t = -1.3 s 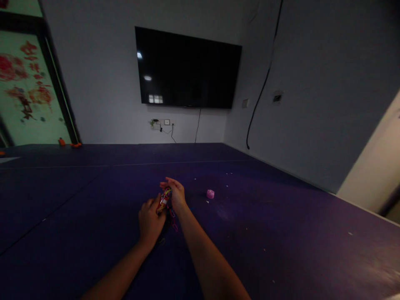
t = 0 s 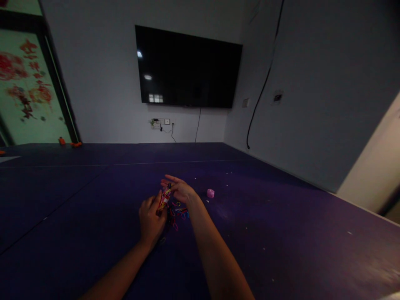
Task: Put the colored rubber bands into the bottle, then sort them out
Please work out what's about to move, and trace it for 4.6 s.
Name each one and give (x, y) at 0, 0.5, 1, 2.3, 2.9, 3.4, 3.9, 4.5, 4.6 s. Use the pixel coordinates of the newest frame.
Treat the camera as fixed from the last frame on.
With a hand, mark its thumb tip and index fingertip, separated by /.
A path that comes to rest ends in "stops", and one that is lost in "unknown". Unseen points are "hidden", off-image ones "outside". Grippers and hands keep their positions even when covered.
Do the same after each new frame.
small clear bottle with red label: (164, 201) (163, 201) (163, 201) (167, 210) (165, 202) (164, 203) (169, 207) (142, 194) (143, 194)
left hand: (163, 207)/(163, 192) (164, 207)/(162, 192) (164, 207)/(163, 192) (168, 210)/(171, 195) (168, 207)/(164, 191) (168, 206)/(163, 191) (171, 210)/(171, 196) (154, 199)/(142, 188) unknown
right hand: (169, 192)/(165, 177) (171, 185)/(169, 178) (172, 185)/(167, 176) (170, 205)/(165, 201) (171, 190)/(167, 184) (170, 190)/(167, 183) (174, 203)/(167, 199) (172, 185)/(168, 185) (162, 196)/(161, 197)

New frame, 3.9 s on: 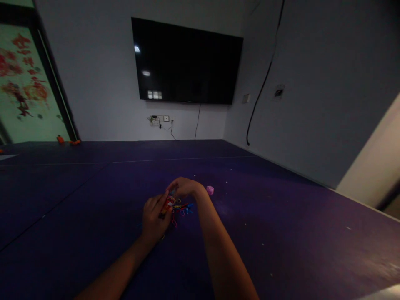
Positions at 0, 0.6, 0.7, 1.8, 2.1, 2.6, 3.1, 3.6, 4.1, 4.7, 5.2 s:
small clear bottle with red label: (168, 204) (140, 191) (141, 191) (150, 192) (161, 197) (161, 196) (161, 196) (163, 197) (167, 205) stops
bunch of colored rubber bands: (181, 208) (181, 208) (181, 208) (172, 201) (170, 200) hidden hidden hidden (181, 186) stops
left hand: (170, 207)/(170, 192) (152, 196)/(141, 185) unknown
right hand: (173, 200)/(166, 195) (170, 182)/(167, 182) (161, 193)/(160, 194) (162, 214)/(163, 202) (170, 202)/(174, 192) (169, 199)/(172, 191) (169, 205)/(169, 202) (168, 204)/(173, 208) (188, 167)/(186, 181) stops

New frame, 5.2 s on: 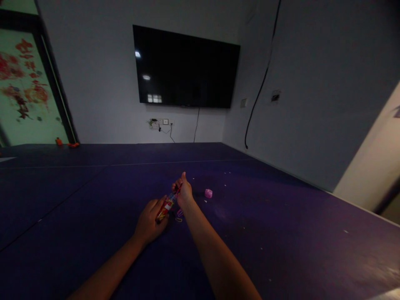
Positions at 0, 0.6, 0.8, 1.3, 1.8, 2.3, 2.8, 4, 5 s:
bunch of colored rubber bands: (177, 189) (177, 187) (174, 188) (173, 190) (170, 194) hidden hidden (181, 214) (181, 214)
right hand: (186, 170)/(182, 184) (182, 172)/(179, 181) (180, 171)/(174, 181) (175, 170)/(170, 180) (172, 171)/(165, 182) (161, 176)/(156, 187) (169, 172)/(159, 177) (168, 176)/(152, 186) (164, 208)/(154, 201)

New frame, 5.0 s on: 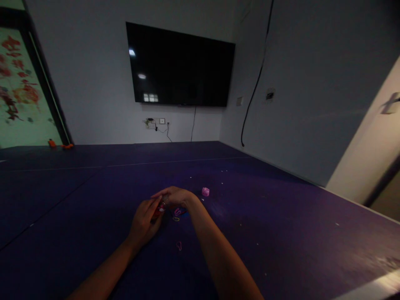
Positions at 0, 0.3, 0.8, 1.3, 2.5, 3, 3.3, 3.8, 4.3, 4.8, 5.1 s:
small clear bottle with red label: (158, 210) (159, 211) (151, 201) (136, 195) (142, 195) (148, 195) (149, 196) (154, 198) (162, 203) (164, 209) (162, 207)
bunch of colored rubber bands: (179, 213) (179, 213) (179, 213) (179, 213) hidden hidden (175, 217) (176, 213) (178, 208) (178, 205) (181, 208)
left hand: (162, 213)/(163, 198) (161, 213)/(164, 199) (155, 204)/(150, 191) (145, 198)/(136, 190) (150, 199)/(141, 188) (153, 201)/(147, 189) (153, 201)/(147, 190) (157, 205)/(153, 191) (163, 210)/(162, 195) (166, 215)/(167, 198) (166, 214)/(165, 197)
right hand: (161, 208)/(151, 201) (162, 211)/(159, 207) (161, 189)/(161, 187) (183, 249)/(180, 250) (176, 215)/(178, 203) (162, 216)/(167, 197) (171, 211)/(176, 198) (173, 211)/(175, 208) (176, 205)/(175, 207) (175, 189)/(174, 194) (169, 193)/(168, 193)

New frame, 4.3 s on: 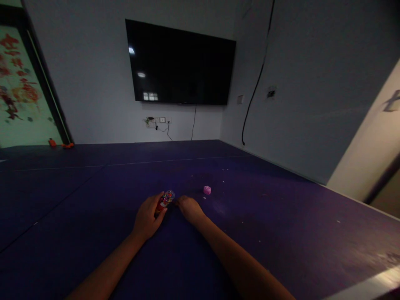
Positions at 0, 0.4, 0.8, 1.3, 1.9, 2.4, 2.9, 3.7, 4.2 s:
small clear bottle with red label: (164, 202) (166, 207) (164, 206) (164, 206) (164, 205) (162, 203) (156, 195) (163, 201) (165, 204)
left hand: (165, 208)/(164, 193) (169, 213)/(169, 196) (168, 212)/(167, 195) (168, 212)/(166, 195) (168, 212)/(165, 195) (167, 209)/(162, 194) (162, 202)/(154, 191) (166, 209)/(162, 193) (168, 211)/(166, 195)
right hand: (178, 203)/(177, 206) (177, 187)/(176, 192) (171, 191)/(170, 191) (176, 192)/(171, 184) (172, 185)/(169, 179) (173, 196)/(163, 194) (187, 212)/(173, 198) (185, 208)/(179, 211) (174, 192)/(169, 190)

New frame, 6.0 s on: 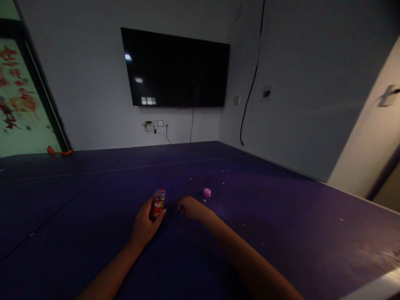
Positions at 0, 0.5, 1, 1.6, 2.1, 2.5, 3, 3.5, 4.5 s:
small clear bottle with red label: (158, 203) (165, 208) (167, 213) (166, 212) (159, 208) (161, 208) (164, 213) (161, 206) (161, 206)
bunch of colored rubber bands: (182, 207) (180, 201) (174, 199) (172, 199) (167, 195) (169, 196) (178, 203) (185, 209) hidden
left hand: (163, 210)/(157, 197) (167, 215)/(163, 198) (169, 219)/(169, 202) (167, 217)/(166, 200) (164, 211)/(160, 197) (165, 212)/(161, 197) (166, 217)/(166, 201) (164, 213)/(161, 197) (165, 213)/(160, 197)
right hand: (183, 213)/(177, 212) (183, 199)/(176, 199) (178, 201)/(170, 196) (174, 200)/(168, 200) (172, 196)/(163, 196) (171, 197)/(165, 198) (170, 205)/(162, 200) (180, 194)/(177, 192) (192, 212)/(186, 213)

